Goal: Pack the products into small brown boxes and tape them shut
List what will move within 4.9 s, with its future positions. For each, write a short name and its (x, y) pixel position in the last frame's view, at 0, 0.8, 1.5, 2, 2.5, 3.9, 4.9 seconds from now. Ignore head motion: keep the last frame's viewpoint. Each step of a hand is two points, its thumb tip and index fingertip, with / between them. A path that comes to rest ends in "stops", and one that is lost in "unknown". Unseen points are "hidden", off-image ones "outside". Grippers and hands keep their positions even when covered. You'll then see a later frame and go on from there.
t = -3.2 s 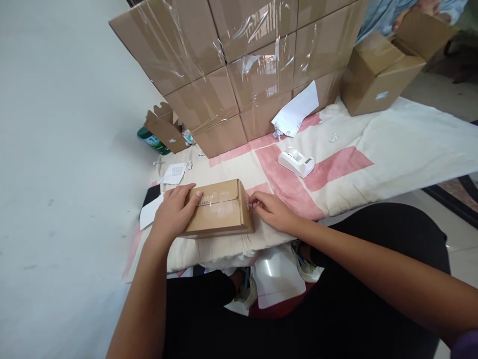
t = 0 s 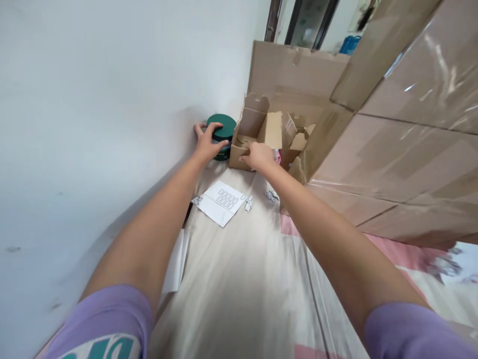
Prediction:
long brown cardboard box: (255, 136) hidden outside hidden hidden hidden outside
green round tub: (221, 136) hidden outside hidden hidden hidden hidden

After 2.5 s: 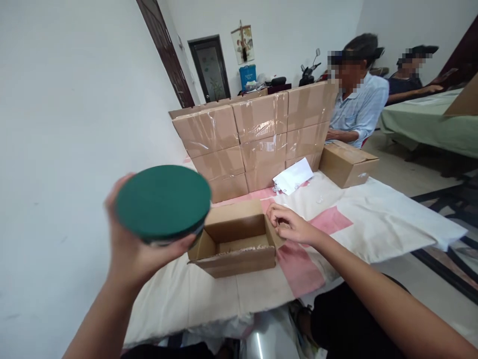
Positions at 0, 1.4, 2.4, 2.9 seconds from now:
long brown cardboard box: (234, 240) (245, 237) (238, 238) (237, 240)
green round tub: (164, 209) (247, 241) hidden hidden
right hand: (277, 231)/(281, 228) (289, 242)/(275, 214) (268, 224)/(256, 222) (301, 204)/(300, 213)

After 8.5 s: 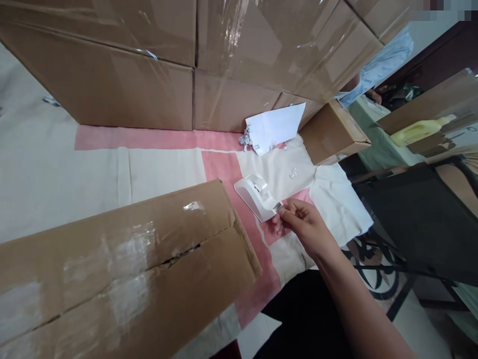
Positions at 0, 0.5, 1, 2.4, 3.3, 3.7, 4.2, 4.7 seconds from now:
long brown cardboard box: hidden hidden (103, 298) outside (128, 293) (120, 303) (122, 296) (127, 285)
right hand: (277, 209)/(297, 220) (276, 213)/(294, 220) (299, 223)/(312, 232) outside/(68, 301) outside/(84, 288) outside/(87, 286) outside/(96, 279) outside/(64, 304)

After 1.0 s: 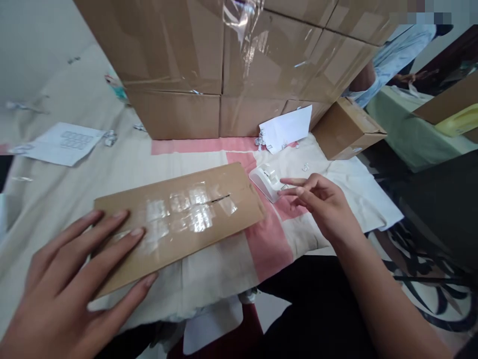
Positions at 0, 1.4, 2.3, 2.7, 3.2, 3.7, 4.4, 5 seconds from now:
long brown cardboard box: (179, 224) (175, 234) (192, 219) (190, 221) (190, 220) (192, 214) (197, 219) (197, 219)
white label sheet: (63, 143) (63, 143) (63, 143) (63, 143) (63, 143) (63, 143) outside outside
left hand: (142, 276)/(134, 234) (33, 347)/(58, 341) (119, 213)/(110, 198) (120, 240)/(118, 198) (113, 231)/(117, 186) (19, 155)/(46, 157) unknown
right hand: (295, 189)/(308, 198) (188, 248)/(178, 203) (188, 248)/(181, 201) (189, 248)/(182, 201) (193, 244)/(185, 199) (196, 243)/(179, 201) outside outside/(94, 351)

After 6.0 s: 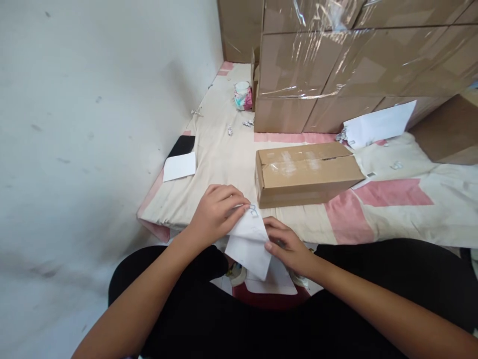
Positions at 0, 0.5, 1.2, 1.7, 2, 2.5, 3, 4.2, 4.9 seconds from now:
long brown cardboard box: (306, 174) (306, 174) (306, 174) (306, 174) (306, 174) (306, 174) (306, 174) (308, 179) (289, 180)
white label sheet: (249, 242) (251, 238) (263, 243) (259, 239) (213, 183) (197, 123) (183, 122) stops
small white sticker: hidden hidden (256, 216) (243, 202) (181, 144) hidden hidden (351, 210) (331, 206)
left hand: (246, 206)/(250, 207) (248, 205)/(247, 208) (248, 210)/(245, 218) (247, 214)/(238, 203) (192, 155)/(182, 151) (190, 131)/(190, 139) (262, 202)/(265, 203) (284, 188)/(288, 169) (265, 159)/(265, 150)

